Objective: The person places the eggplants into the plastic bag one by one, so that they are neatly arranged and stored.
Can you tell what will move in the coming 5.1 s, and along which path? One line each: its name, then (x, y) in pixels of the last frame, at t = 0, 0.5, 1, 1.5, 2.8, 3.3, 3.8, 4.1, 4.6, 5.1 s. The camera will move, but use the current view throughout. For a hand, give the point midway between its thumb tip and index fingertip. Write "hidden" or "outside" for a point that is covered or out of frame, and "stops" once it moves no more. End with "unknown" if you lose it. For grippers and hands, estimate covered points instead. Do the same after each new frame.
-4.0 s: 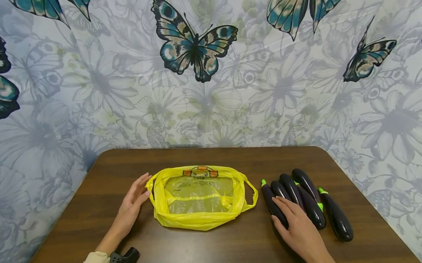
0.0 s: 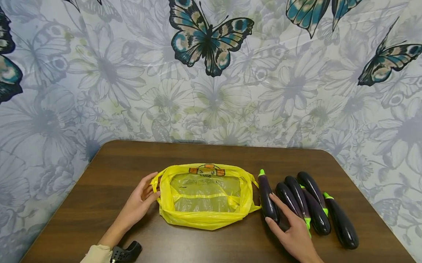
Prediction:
dark purple eggplant: (267, 197) (257, 194) (248, 192) (239, 192) (215, 193) (207, 193) (198, 195) (194, 196) (190, 197) (186, 197)
right hand: (268, 207) (260, 208) (250, 208) (241, 208) (216, 210) (207, 208) (196, 208) (193, 208) (187, 208) (183, 207)

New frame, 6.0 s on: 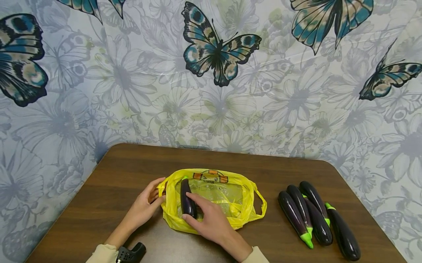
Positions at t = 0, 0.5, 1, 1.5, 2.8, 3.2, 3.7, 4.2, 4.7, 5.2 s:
dark purple eggplant: (187, 199) (184, 198) (183, 198) (181, 198) (179, 198) (178, 198) (177, 199) (175, 196) stops
right hand: (182, 206) (180, 205) (181, 205) (183, 205) (181, 209) (181, 209) (183, 216) (180, 214) stops

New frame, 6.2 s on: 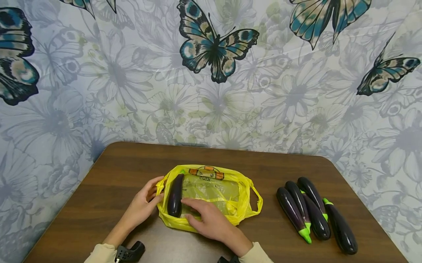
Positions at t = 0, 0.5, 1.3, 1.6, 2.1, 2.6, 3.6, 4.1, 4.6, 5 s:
dark purple eggplant: (291, 212) (291, 212) (291, 212) (291, 212) (291, 212) (291, 212) (291, 212) (291, 212) (290, 203) (292, 205)
right hand: (181, 210) (187, 210) (205, 219) (214, 220) (233, 216) (244, 212) (267, 202) (283, 196) (284, 198) (286, 199)

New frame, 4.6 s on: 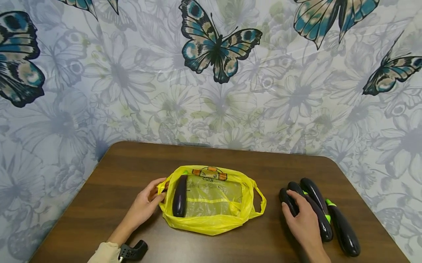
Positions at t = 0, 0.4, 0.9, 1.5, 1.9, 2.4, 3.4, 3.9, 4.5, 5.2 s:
dark purple eggplant: (293, 207) (294, 209) (291, 210) (287, 209) (287, 210) (282, 212) (281, 213) (276, 210) (272, 209) (268, 209)
right hand: (287, 199) (288, 201) (289, 202) (287, 201) (286, 201) (284, 201) (284, 198) (282, 196) (280, 195) (276, 194)

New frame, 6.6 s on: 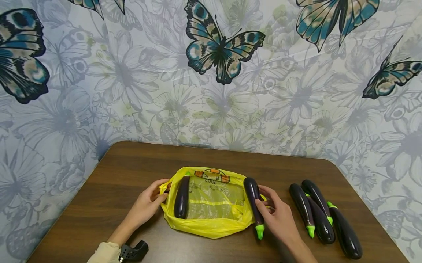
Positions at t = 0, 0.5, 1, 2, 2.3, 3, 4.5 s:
dark purple eggplant: (255, 205) (252, 200) (250, 198) (237, 196) (234, 195) (226, 196) (207, 204)
right hand: (257, 194) (255, 190) (252, 187) (239, 185) (235, 185) (225, 186) (207, 194)

